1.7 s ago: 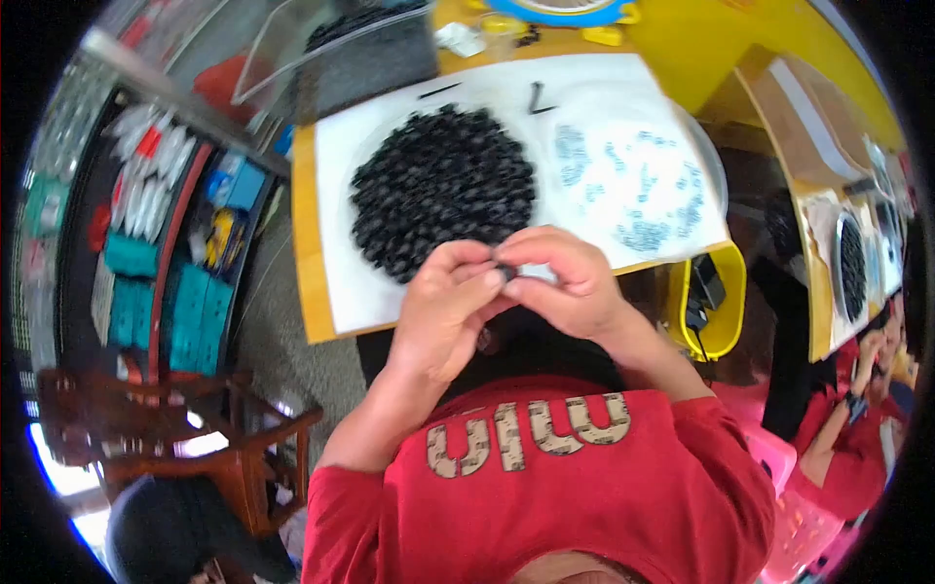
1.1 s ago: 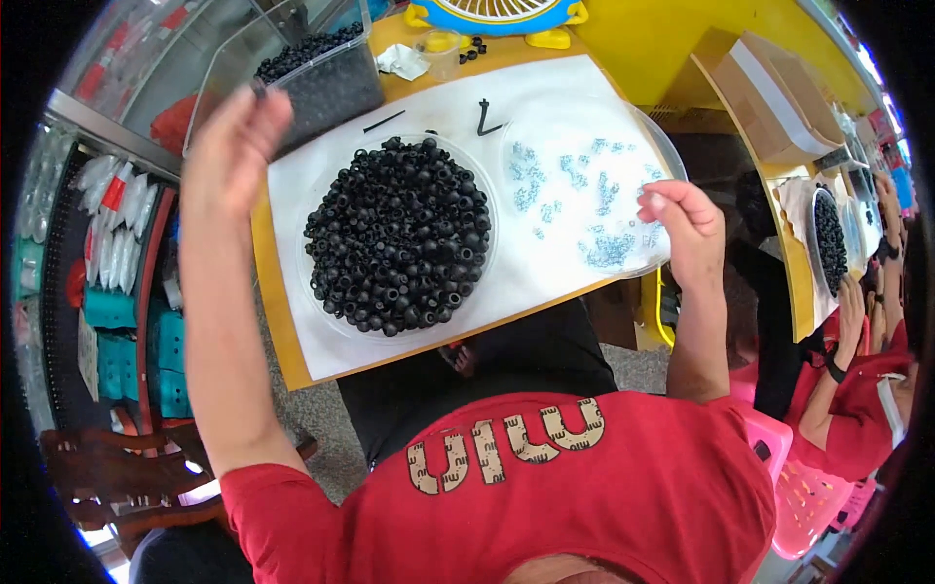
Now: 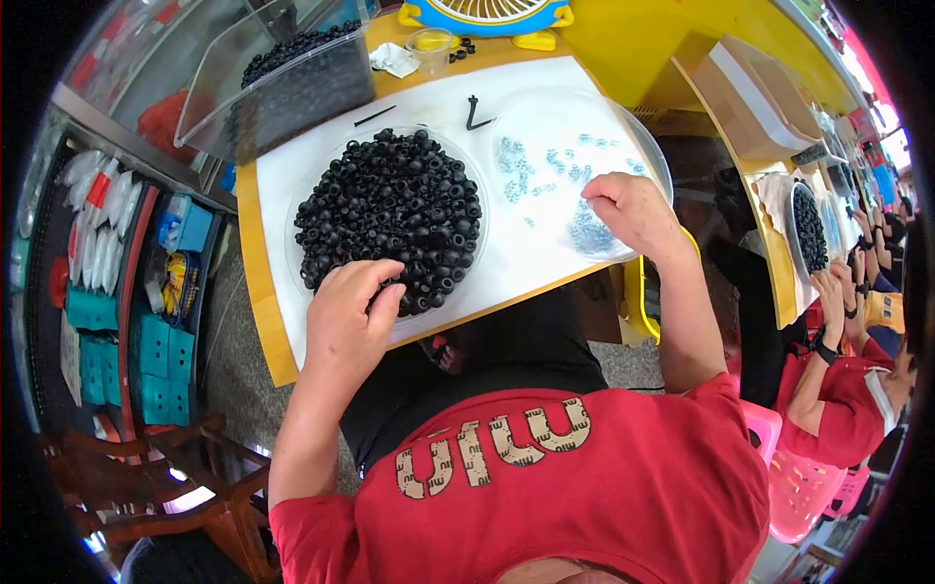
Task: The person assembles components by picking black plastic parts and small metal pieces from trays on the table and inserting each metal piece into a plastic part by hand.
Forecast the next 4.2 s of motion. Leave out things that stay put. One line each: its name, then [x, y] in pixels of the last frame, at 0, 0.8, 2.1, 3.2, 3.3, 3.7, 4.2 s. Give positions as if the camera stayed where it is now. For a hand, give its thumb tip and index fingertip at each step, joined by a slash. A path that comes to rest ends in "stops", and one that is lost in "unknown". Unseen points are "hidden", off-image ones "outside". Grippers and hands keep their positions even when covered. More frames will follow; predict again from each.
round black plastic part: hidden hidden [424, 278] [390, 308] stops
left hand: [401, 288]/[398, 268] [439, 250]/[439, 231] [430, 285]/[419, 252] [391, 307]/[386, 296] [394, 311]/[389, 299] unknown
right hand: [601, 195]/[597, 190] [595, 199]/[592, 194] [452, 275]/[443, 263] [425, 203]/[416, 194] [414, 204]/[404, 198] [425, 216]/[413, 207] [425, 210]/[409, 202]

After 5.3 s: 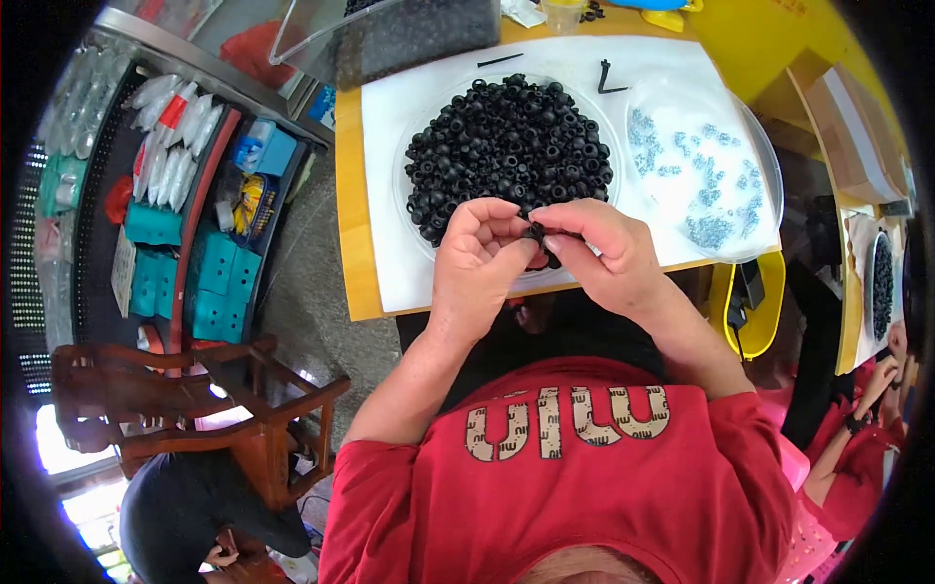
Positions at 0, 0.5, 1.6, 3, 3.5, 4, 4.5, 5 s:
round black plastic part: hidden hidden hidden hidden hidden hidden [528, 180] [529, 222]
small metal spring: hidden hidden hidden hidden hidden hidden [628, 197] [544, 213]
left hand: [535, 239]/[517, 206] [536, 238]/[517, 203] [535, 239]/[517, 207] outside [482, 200]/[487, 186] [509, 162]/[507, 149] [527, 182]/[530, 161] [522, 223]/[527, 202]
right hand: [558, 234]/[549, 216] [555, 229]/[544, 215] [551, 225]/[539, 219] [748, 183]/[742, 170] [699, 204]/[699, 202] [721, 185]/[712, 168] [647, 203]/[638, 187] [568, 221]/[562, 207]

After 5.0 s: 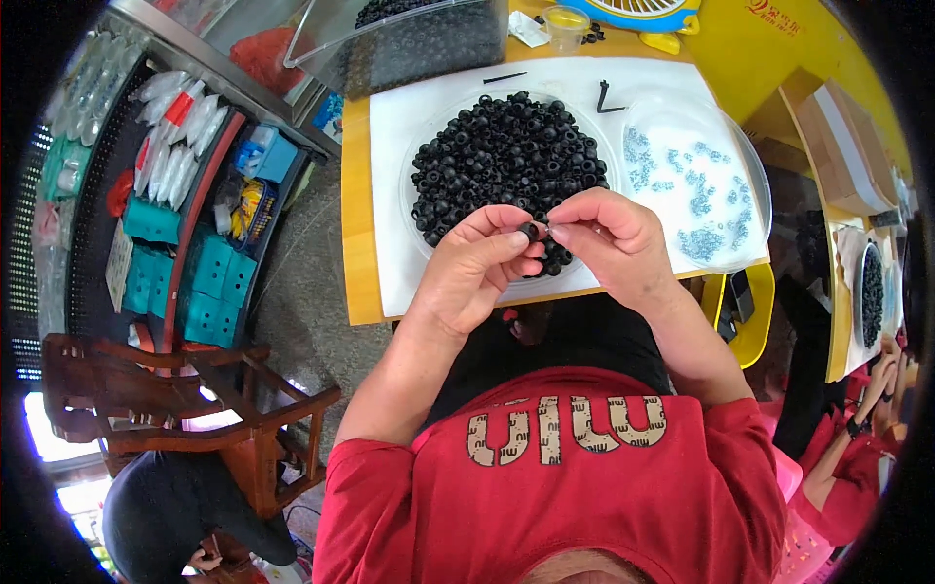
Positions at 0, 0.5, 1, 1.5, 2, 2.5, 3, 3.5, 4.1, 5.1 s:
round black plastic part: [529, 231] [536, 243] [497, 247] [503, 252] [524, 233] [543, 227] [554, 225] [556, 232] hidden hidden
left hand: [522, 231]/[527, 212] [528, 241]/[530, 223] [493, 248]/[497, 227] [496, 251]/[501, 233] [518, 233]/[519, 214] [541, 230]/[538, 213] [555, 230]/[545, 212] [561, 234]/[550, 215] outside [485, 189]/[487, 176]
right hand: [566, 230]/[561, 217] [553, 257]/[546, 229] [539, 181]/[525, 171] [531, 181]/[509, 176] [548, 226]/[540, 207] [567, 229]/[563, 213] [578, 237]/[574, 212] [577, 241]/[575, 220] [696, 196]/[692, 181] [694, 195]/[693, 188]

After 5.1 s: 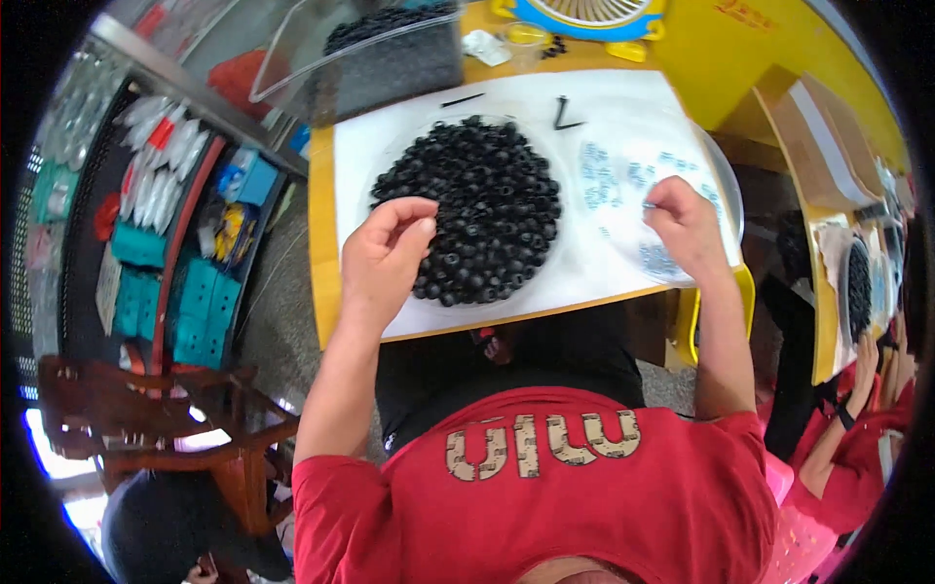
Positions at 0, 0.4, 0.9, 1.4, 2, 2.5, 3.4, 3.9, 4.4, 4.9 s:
small metal spring: hidden hidden hidden [639, 205] [646, 205] [647, 205] [650, 210] [648, 204] [696, 202] [660, 210]
left hand: [432, 220]/[435, 206] [453, 193]/[453, 172] [467, 222]/[464, 213] [634, 206]/[628, 200] [642, 199]/[643, 202] [640, 196]/[637, 192] [637, 192]/[636, 191] [643, 200]/[642, 200] [426, 191]/[434, 183] [470, 212]/[465, 203]
right hand: [655, 207]/[654, 200] [668, 199]/[655, 184] [661, 202]/[657, 192] [655, 211]/[653, 198] [662, 213]/[656, 196] [659, 210]/[659, 198] [663, 211]/[661, 200] [658, 209]/[659, 200] [701, 204]/[692, 186] [675, 208]/[668, 192]

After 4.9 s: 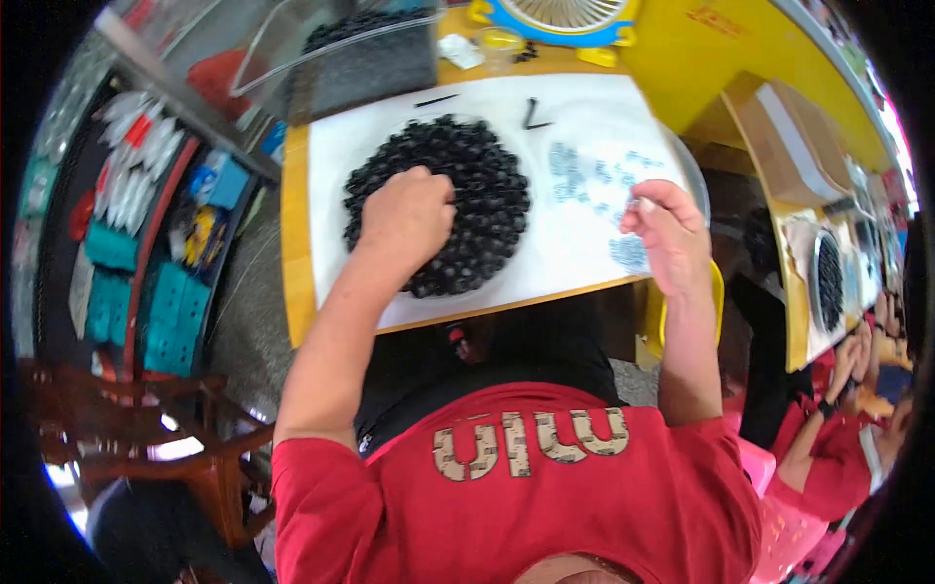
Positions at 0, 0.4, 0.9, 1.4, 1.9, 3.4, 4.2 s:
round black plastic part: hidden [465, 210] [464, 235] [480, 251] [446, 280] [454, 246] [456, 241]
small metal spring: [636, 203] [610, 203] [506, 232] hidden hidden hidden hidden
left hand: [450, 204]/[445, 196] [452, 201]/[467, 188] [456, 233]/[462, 212] [476, 247]/[480, 229] [441, 279]/[451, 258] [451, 244]/[451, 227] [454, 242]/[440, 216]
right hand: [650, 201]/[643, 186] [629, 200]/[618, 185] [520, 230]/[512, 218] [498, 253]/[495, 236] [489, 194]/[475, 182] [483, 236]/[469, 229] [477, 249]/[460, 220]

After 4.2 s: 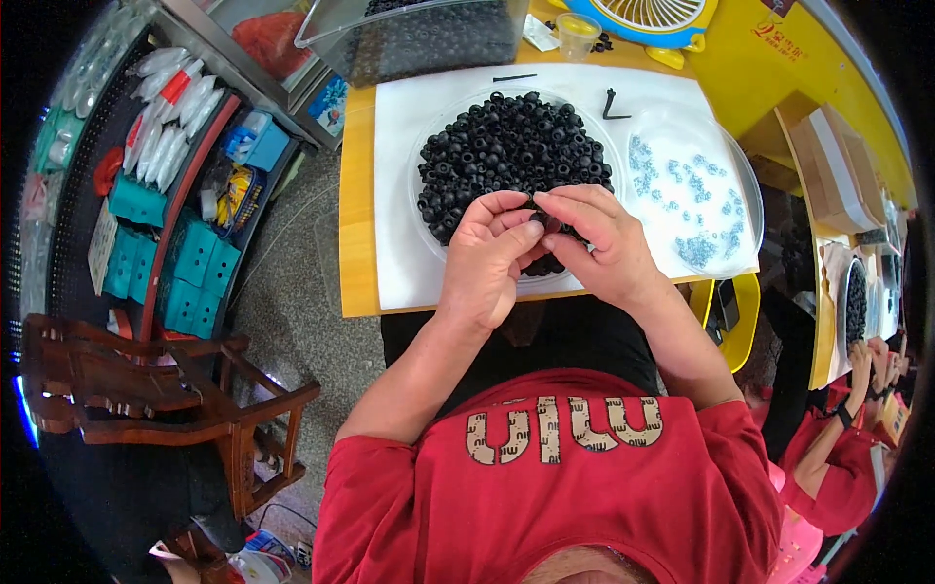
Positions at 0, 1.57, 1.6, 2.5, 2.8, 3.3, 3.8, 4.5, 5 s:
round black plastic part: [539, 220] [554, 233] [554, 234] hidden hidden hidden hidden hidden hidden
left hand: [537, 221]/[523, 194] [551, 233]/[532, 211] [551, 233]/[532, 211] [500, 120]/[498, 107] [479, 37]/[481, 30] [493, 209]/[500, 198] [502, 218]/[507, 207] [502, 208]/[508, 199] [520, 186]/[521, 178]
right hand: [561, 231]/[548, 199] [571, 244]/[565, 215] [570, 243]/[564, 215] [633, 223]/[635, 193] [727, 195]/[724, 184] [676, 183]/[670, 172] [680, 195]/[672, 181] [697, 203]/[688, 196] [682, 214]/[677, 198]

